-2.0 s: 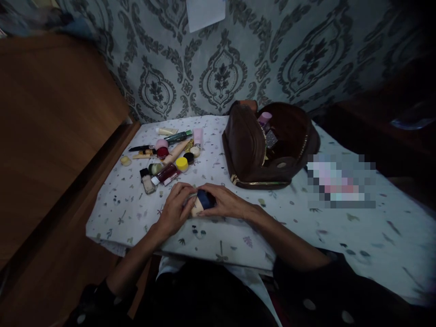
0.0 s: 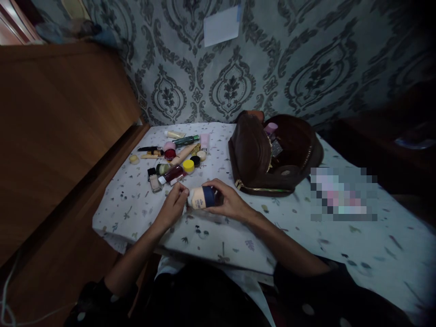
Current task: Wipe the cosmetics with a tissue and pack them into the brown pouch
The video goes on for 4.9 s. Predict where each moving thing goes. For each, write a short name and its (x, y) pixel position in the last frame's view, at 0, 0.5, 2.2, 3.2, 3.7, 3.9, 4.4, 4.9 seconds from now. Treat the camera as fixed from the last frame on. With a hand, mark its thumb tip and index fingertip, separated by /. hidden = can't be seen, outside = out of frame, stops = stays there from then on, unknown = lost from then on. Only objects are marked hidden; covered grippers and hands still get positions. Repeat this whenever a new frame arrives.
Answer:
cream jar with blue lid: (203, 197) (204, 196) (276, 108) (266, 121) (262, 126) (262, 126) (262, 126) hidden
white tissue: (187, 202) (188, 211) hidden hidden hidden hidden (215, 210) (219, 196)
right hand: (203, 209)/(202, 188) (202, 207)/(203, 185) (271, 119)/(279, 106) (265, 125)/(259, 124) (268, 117)/(264, 115) (281, 96)/(273, 98) (140, 255)/(134, 248) (127, 268)/(126, 253)

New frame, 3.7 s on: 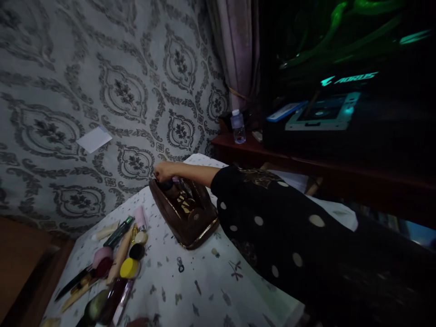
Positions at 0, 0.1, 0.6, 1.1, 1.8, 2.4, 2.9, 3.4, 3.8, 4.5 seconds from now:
white tissue: hidden hidden (167, 321) (168, 286) (169, 284) (100, 307) hidden hidden hidden (109, 326)
beige foundation bottle with black cap: outside outside outside outside outside outside outside outside outside (116, 314)
right hand: (162, 180)/(160, 179) (155, 169)/(153, 170) outside outside unknown

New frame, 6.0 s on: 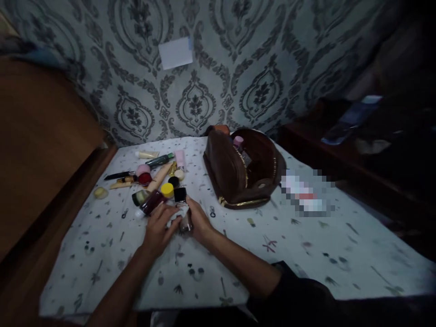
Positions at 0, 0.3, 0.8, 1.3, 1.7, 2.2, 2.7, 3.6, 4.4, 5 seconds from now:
white tissue: (179, 214) (177, 217) (166, 209) (163, 204) (168, 210) (160, 205) (170, 207) (171, 214) (177, 214) (170, 215)
beige foundation bottle with black cap: (183, 212) (181, 213) (176, 223) (176, 225) (178, 221) (179, 225) (182, 230) (186, 228) stops
left hand: (178, 215)/(181, 210) (179, 214)/(179, 214) (168, 207)/(166, 210) (162, 204)/(164, 199) (170, 209)/(174, 205) (159, 202)/(162, 199) (167, 206)/(172, 199) (176, 213)/(177, 206) (174, 213)/(178, 207) (173, 212)/(174, 214)
right hand: (185, 193)/(178, 199) (180, 196)/(177, 202) (171, 202)/(170, 216) (168, 205)/(169, 211) (173, 202)/(171, 206) (170, 203)/(168, 209) (165, 224)/(164, 211) (185, 236)/(182, 220) (190, 223)/(187, 215) (189, 227)/(184, 217)

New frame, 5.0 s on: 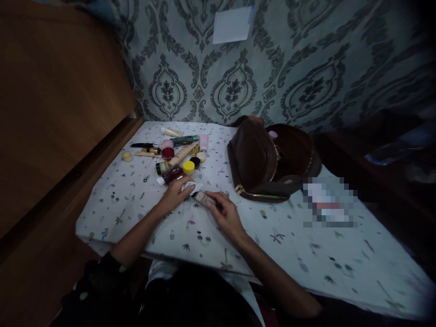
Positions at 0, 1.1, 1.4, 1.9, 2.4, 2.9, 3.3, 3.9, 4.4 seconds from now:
white tissue: (191, 187) hidden hidden hidden (214, 211) (180, 193) (181, 193) (215, 209) (177, 192)
left hand: (195, 185)/(195, 188) (189, 192)/(194, 188) (185, 191)/(191, 185) (200, 202)/(206, 197) (208, 213)/(215, 208) (182, 191)/(184, 187) (183, 192)/(188, 188) (210, 214)/(218, 207) (181, 190)/(184, 185)
right hand: (207, 201)/(203, 192) (206, 204)/(205, 192) (205, 207)/(207, 189) (223, 192)/(219, 183) (221, 192)/(215, 188) (208, 203)/(205, 196) (203, 214)/(202, 197) (212, 211)/(202, 197) (209, 210)/(208, 193)

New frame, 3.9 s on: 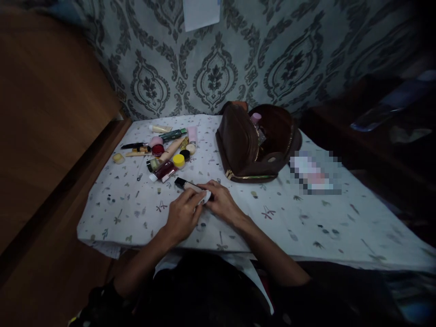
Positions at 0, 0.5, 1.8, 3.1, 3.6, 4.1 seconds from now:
white tissue: (206, 196) (169, 186) (180, 186) (193, 201) (174, 188) (208, 185)
beige foundation bottle with black cap: (191, 188) (194, 186) (193, 189) (191, 185) (195, 210) (228, 195)
left hand: (201, 202)/(208, 194) (172, 183)/(175, 178) (179, 188)/(182, 179) (184, 206)/(192, 196) (180, 185)/(186, 187) (213, 180)/(211, 190)
right hand: (204, 199)/(193, 187) (202, 198)/(200, 183) (198, 191)/(196, 188) (195, 183)/(194, 191) (200, 208)/(193, 211) (229, 198)/(226, 190)

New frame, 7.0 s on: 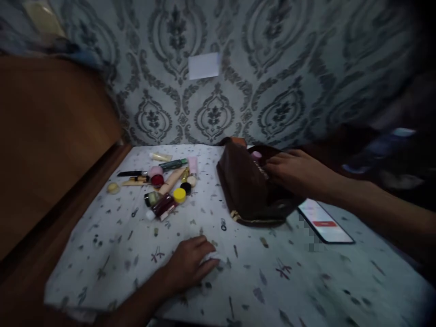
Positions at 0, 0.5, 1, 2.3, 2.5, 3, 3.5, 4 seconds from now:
white tissue: (215, 260) (166, 215) (147, 214) (182, 227) (175, 220) (170, 228) (170, 228) (176, 226)
dark red bottle with white cap: (161, 206) (161, 206) (161, 206) (180, 229) (176, 228) (177, 228) (179, 225) (181, 227)
left hand: (217, 259)/(216, 256) (168, 217)/(168, 213) (155, 217)/(150, 214) (179, 226)/(180, 218) (175, 217)/(174, 222) (168, 218)/(166, 229) (174, 233)/(168, 240) (176, 225)/(173, 226)
right hand: (266, 176)/(263, 176) (262, 183)/(254, 177) (180, 238)/(171, 230) (174, 239)/(176, 224) (172, 242)/(173, 223) (173, 243)/(174, 218) (174, 240)/(177, 213) (172, 240)/(176, 212)

